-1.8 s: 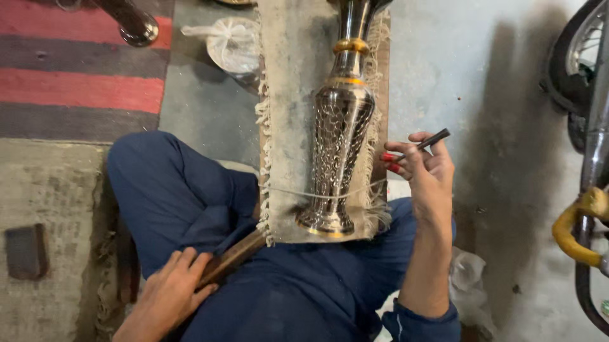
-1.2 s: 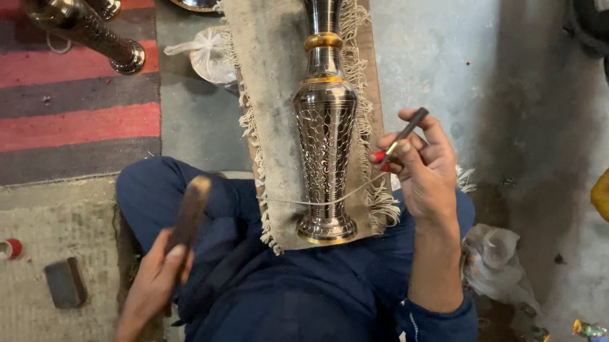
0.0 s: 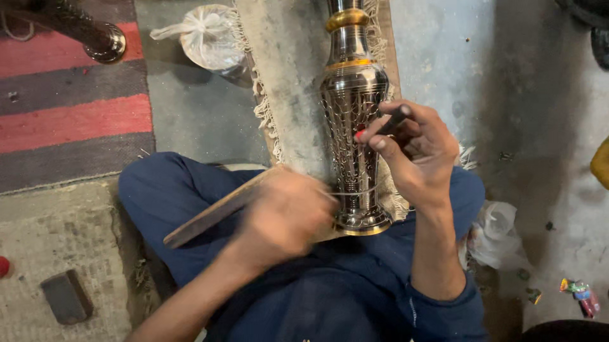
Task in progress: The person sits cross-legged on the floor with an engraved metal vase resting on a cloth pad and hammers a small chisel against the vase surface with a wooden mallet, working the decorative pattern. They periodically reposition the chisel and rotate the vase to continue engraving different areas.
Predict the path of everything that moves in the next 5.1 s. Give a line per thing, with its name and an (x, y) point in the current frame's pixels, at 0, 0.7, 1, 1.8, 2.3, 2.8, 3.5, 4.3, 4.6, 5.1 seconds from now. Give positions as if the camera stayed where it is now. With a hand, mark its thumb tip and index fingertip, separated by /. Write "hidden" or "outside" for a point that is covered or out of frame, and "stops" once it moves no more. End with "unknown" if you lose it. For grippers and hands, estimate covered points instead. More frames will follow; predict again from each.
wooden mallet stick: (225, 207) (263, 119) (289, 97) (312, 83) (267, 89) (323, 59) (276, 69) (271, 79) (249, 96) (307, 98)
small metal chisel: (388, 124) (386, 124) (391, 122) (391, 122) (386, 126) (386, 124) (389, 120) (384, 118) (405, 128) (398, 133)
left hand: (320, 215)/(325, 201) (250, 178)/(247, 123) (256, 117)/(297, 56) (254, 91)/(305, 43) (257, 83)/(302, 46) (258, 77)/(299, 38) (254, 76)/(303, 28) (245, 83)/(289, 39) (283, 144)/(275, 87) (262, 133)/(280, 76)
right hand: (374, 135)/(387, 110) (374, 129)/(392, 112) (374, 130)/(399, 107) (379, 133)/(402, 111) (375, 132)/(397, 103) (373, 133)/(389, 107) (377, 127)/(392, 99) (375, 127)/(389, 102) (390, 134)/(411, 108) (380, 137)/(404, 119)

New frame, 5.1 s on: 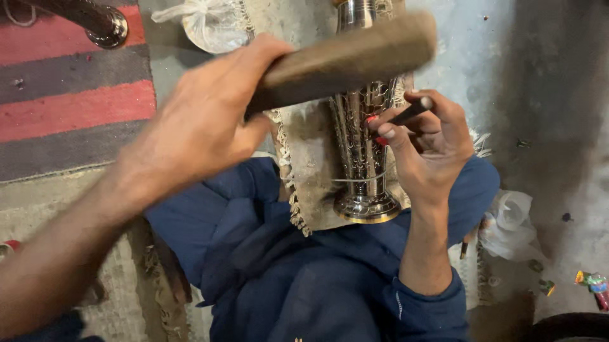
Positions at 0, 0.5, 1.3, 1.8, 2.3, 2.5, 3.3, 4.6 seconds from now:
wooden mallet stick: (309, 76) (343, 46) (282, 74) (334, 57) (276, 56) (274, 46) (313, 34) (288, 89)
small metal chisel: (405, 116) (403, 116) (397, 118) (396, 118) (394, 119) (394, 119) (394, 113) (406, 135)
left hand: (262, 115)/(281, 53) (285, 85)/(335, 0) (265, 84)/(327, 18) (258, 68)/(320, 24) (269, 65)/(316, 23) (262, 62)/(315, 12) (264, 71)/(296, 10) (252, 137)/(255, 71)
right hand: (386, 120)/(412, 100) (381, 122)/(409, 101) (381, 122)/(406, 103) (379, 126)/(401, 104) (381, 126)/(397, 107) (380, 128)/(397, 100) (377, 120)/(395, 95) (386, 137)/(422, 128)

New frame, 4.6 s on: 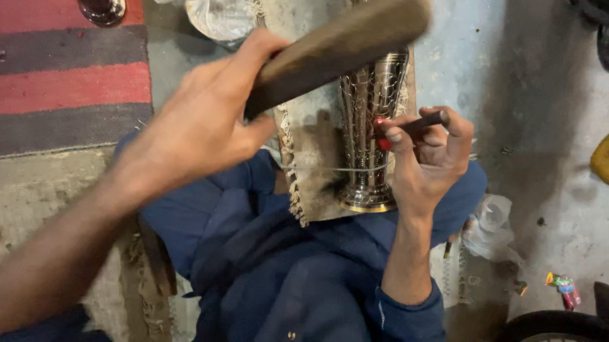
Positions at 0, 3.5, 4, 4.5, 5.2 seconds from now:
wooden mallet stick: (309, 66) hidden (271, 100) (237, 170) (259, 164)
small metal chisel: (415, 124) (421, 119) (488, 122) (462, 107) (389, 96)
engraved metal vase with gold bands: (373, 95) (373, 95) (373, 95) (379, 86) (395, 116)
right hand: (394, 126)/(431, 118) (401, 120)/(431, 110) (484, 125)/(498, 112) (455, 114)/(472, 85) (383, 113)/(383, 80)

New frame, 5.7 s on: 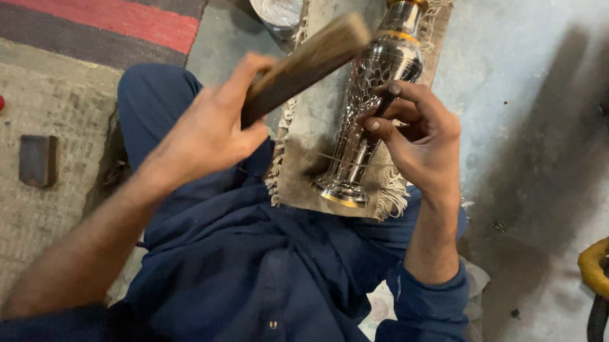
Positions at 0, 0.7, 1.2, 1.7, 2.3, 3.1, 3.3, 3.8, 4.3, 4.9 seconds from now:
wooden mallet stick: (285, 79) (290, 55) (304, 46) (271, 59) (278, 60) (277, 56) (274, 65) (273, 44) (279, 46) (253, 121)
small metal chisel: (382, 105) (381, 103) (379, 106) (381, 107) (379, 108) (377, 107) (378, 107) (377, 111) (357, 116) (397, 143)
left hand: (258, 123)/(268, 69) (257, 92)/(282, 23) (265, 79)/(296, 20) (250, 63)/(294, 26) (252, 70)/(300, 26) (253, 61)/(305, 23) (242, 77)/(293, 40) (276, 86)/(272, 17) (254, 100)/(294, 50) (235, 149)/(261, 117)
right hand: (372, 120)/(383, 90) (371, 116)/(384, 84) (367, 118)/(381, 91) (371, 118)/(387, 92) (369, 120)/(381, 91) (369, 121)/(380, 90) (373, 124)/(386, 92) (371, 130)/(382, 98) (359, 130)/(362, 99) (379, 141)/(404, 127)

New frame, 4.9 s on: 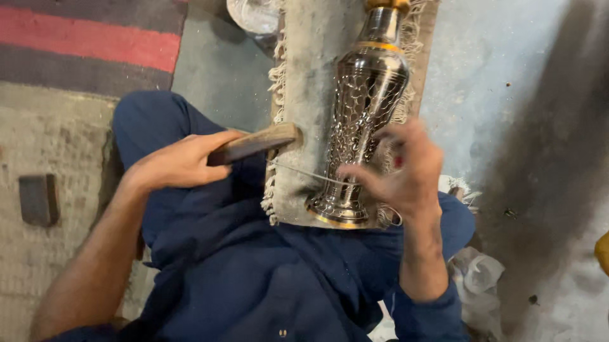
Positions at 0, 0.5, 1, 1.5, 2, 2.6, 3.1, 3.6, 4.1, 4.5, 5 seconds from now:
wooden mallet stick: (243, 145) (203, 155) (203, 155) (203, 155) (258, 124) (292, 85) (284, 94) (266, 98) (255, 63) (250, 53) (258, 95)
small metal chisel: (396, 150) (447, 133) (448, 132) (371, 108) (359, 104) (362, 103) (361, 106) (363, 111) (362, 110) (364, 110) (362, 103)
left hand: (230, 171)/(253, 135) (375, 233)/(390, 216) (365, 229)/(374, 223) (279, 171)/(283, 138) (255, 165)/(249, 123) (248, 127)/(269, 63) (249, 116)/(258, 55) (230, 104)/(257, 48) (235, 100)/(258, 41) (239, 109)/(253, 47) (237, 105)/(255, 46)
right hand: (377, 150)/(402, 133) (441, 135)/(445, 123) (434, 136)/(451, 112) (369, 127)/(364, 91) (360, 124)/(360, 91) (361, 124)/(365, 86) (361, 125)/(360, 89) (362, 128)/(356, 97) (365, 123)/(358, 95) (366, 124)/(358, 95) (363, 120)/(358, 84)

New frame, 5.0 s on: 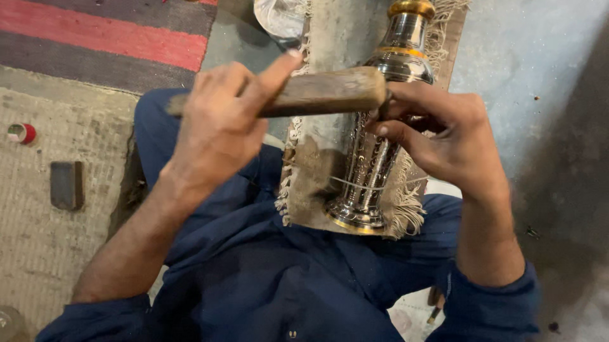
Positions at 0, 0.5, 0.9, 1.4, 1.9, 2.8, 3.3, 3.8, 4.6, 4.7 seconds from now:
wooden mallet stick: (284, 96) (227, 81) (247, 56) (280, 95) (266, 64) (288, 87) (283, 78) (241, 82) (276, 93) (286, 98)
small metal chisel: (383, 109) (384, 99) (385, 102) (387, 105) (385, 108) (386, 115) (388, 98) (367, 109) (391, 108) (390, 109)
left hand: (260, 106)/(282, 50) (282, 133)/(264, 67) (272, 116)/(256, 60) (263, 115)/(280, 53) (268, 112)/(271, 56) (264, 106)/(273, 48) (266, 115)/(280, 50) (263, 124)/(267, 76) (261, 142)/(251, 97) (263, 138)/(254, 85)
right hand: (383, 127)/(381, 90) (384, 121)/(386, 86) (382, 122)/(383, 88) (385, 125)/(380, 87) (385, 126)/(381, 91) (388, 128)/(377, 98) (386, 116)/(382, 83) (379, 127)/(364, 90) (388, 127)/(385, 99) (387, 128)/(384, 99)

